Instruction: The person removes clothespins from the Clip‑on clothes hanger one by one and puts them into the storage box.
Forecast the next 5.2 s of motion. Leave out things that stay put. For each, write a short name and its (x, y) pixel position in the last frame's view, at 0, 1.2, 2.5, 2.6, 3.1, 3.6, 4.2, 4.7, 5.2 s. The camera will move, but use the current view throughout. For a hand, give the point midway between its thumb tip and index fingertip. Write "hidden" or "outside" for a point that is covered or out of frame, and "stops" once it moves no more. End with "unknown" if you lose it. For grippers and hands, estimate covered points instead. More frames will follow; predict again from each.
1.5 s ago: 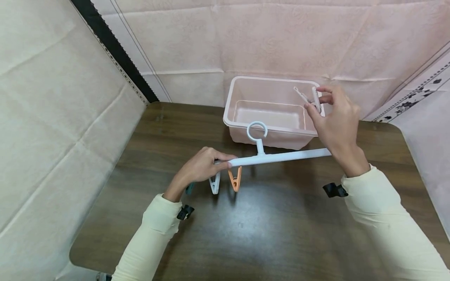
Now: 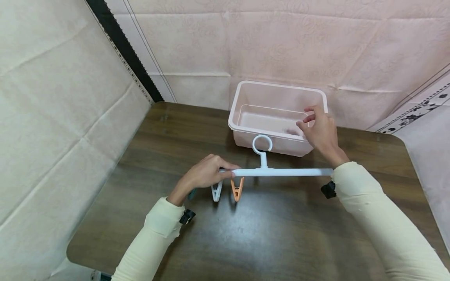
light blue clip hanger: (264, 172) (269, 172) (273, 174) (273, 174) (272, 175) (274, 176) (274, 176) (275, 177) (284, 172)
teal clothespin: (192, 194) (196, 194) (196, 193) (195, 193) (194, 193) hidden hidden (197, 191) (204, 169)
pale blue clothespin: (217, 192) (220, 191) (221, 191) (220, 191) (219, 192) (221, 191) (220, 192) (222, 191) (227, 180)
orange clothespin: (237, 191) (241, 191) (242, 192) (242, 192) (242, 192) (243, 193) (242, 193) (243, 193) (249, 185)
left hand: (236, 173) (240, 172) (243, 172) (243, 172) (242, 173) (244, 174) (243, 174) (244, 175) (239, 154)
right hand: (300, 116) (322, 124) (302, 166) (301, 169) (300, 175) (302, 180) (303, 180) (305, 182) (314, 180)

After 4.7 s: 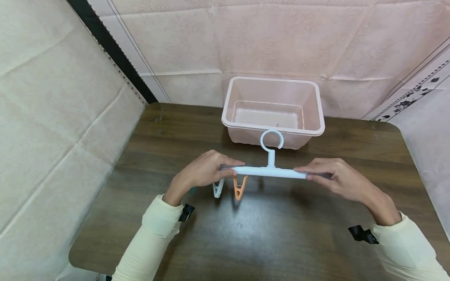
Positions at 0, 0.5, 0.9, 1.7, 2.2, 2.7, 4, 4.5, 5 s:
light blue clip hanger: (270, 172) (279, 166) (289, 160) (294, 159) (294, 159) stops
teal clothespin: (193, 190) (199, 168) (203, 152) (208, 155) (209, 154) (212, 158) (213, 157) (214, 153) (213, 158)
pale blue clothespin: (218, 189) (223, 177) (230, 167) (233, 166) stops
orange clothespin: (239, 190) (245, 181) (253, 174) (257, 173) stops
left hand: (239, 171) (232, 150) (222, 141) (202, 147) (212, 155) (216, 163) (205, 156) (209, 153) (217, 160)
right hand: (300, 175) (309, 172) (320, 170) (326, 170) (327, 170) (325, 171) stops

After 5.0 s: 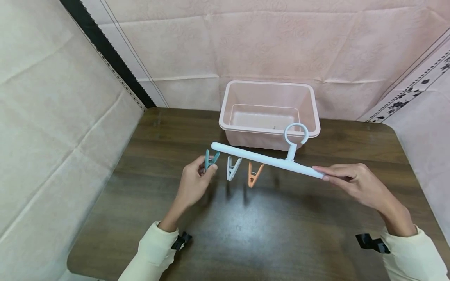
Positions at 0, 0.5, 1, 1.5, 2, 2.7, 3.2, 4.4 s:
light blue clip hanger: (288, 164) (290, 164) (290, 164) (292, 166) (291, 166) (289, 168) (291, 168) (299, 163)
pale blue clothespin: (232, 169) (233, 170) (233, 170) (234, 172) (234, 171) (234, 176) (244, 178) (251, 172)
orange clothespin: (253, 176) (254, 177) (255, 177) (256, 178) (255, 178) (258, 183) (260, 184) (267, 178)
left hand: (214, 162) (212, 159) (216, 161) (221, 164) (217, 164) (217, 165) (217, 166) (210, 170)
right hand: (318, 175) (320, 175) (320, 175) (321, 176) (320, 178) (319, 179) (321, 179) (330, 176)

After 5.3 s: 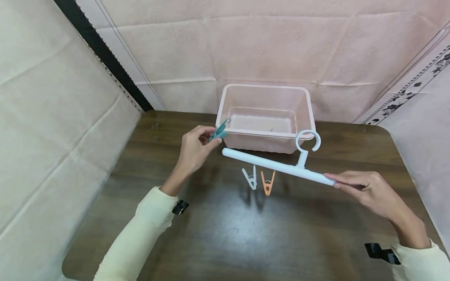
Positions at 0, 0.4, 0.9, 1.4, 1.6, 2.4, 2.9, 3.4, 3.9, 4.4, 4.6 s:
light blue clip hanger: (299, 171) (297, 173) (295, 175) (295, 176) (296, 175) (293, 172) (290, 170) (288, 167) (291, 162) stops
teal clothespin: (219, 131) (228, 122) (237, 115) (238, 117) (239, 119) (245, 126) stops
pale blue clothespin: (251, 180) (250, 182) (249, 184) (248, 186) (250, 185) (247, 181) (245, 179) (242, 176) (243, 171) stops
orange clothespin: (268, 185) (266, 187) (265, 189) (264, 191) (266, 189) (263, 186) (260, 184) (258, 181) (259, 177) stops
left hand: (217, 135) (226, 124) (236, 118) (238, 119) (239, 117) (238, 119) (230, 121) (219, 129) (218, 147) (226, 169) (227, 169)
right hand: (330, 183) (328, 184) (326, 185) (326, 186) (327, 186) (323, 182) (319, 179) (316, 177) (320, 173) stops

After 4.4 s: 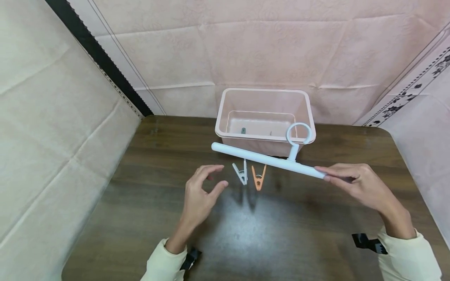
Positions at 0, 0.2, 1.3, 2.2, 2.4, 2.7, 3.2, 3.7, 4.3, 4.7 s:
left hand: (225, 174) (226, 174) (237, 174) (240, 173) (238, 174) (239, 172) (235, 169) stops

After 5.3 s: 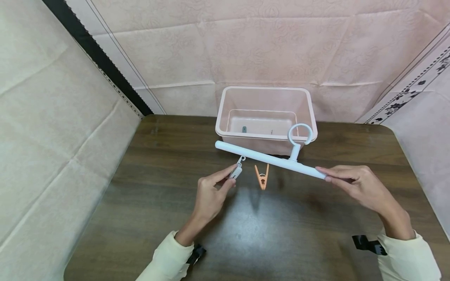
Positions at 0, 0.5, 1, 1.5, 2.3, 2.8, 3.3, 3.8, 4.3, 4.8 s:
light blue clip hanger: (292, 164) (291, 165) (291, 167) (293, 168) (296, 169) stops
pale blue clothespin: (237, 170) (234, 172) (240, 159) (245, 144) (242, 121) (240, 121) (238, 120) (239, 121) hidden hidden
orange clothespin: (262, 179) (262, 180) (262, 182) (263, 183) (266, 184) stops
left hand: (235, 172) (233, 172) (239, 159) (244, 144) (240, 121) (239, 122) (237, 121) (237, 122) (238, 120) (234, 114)

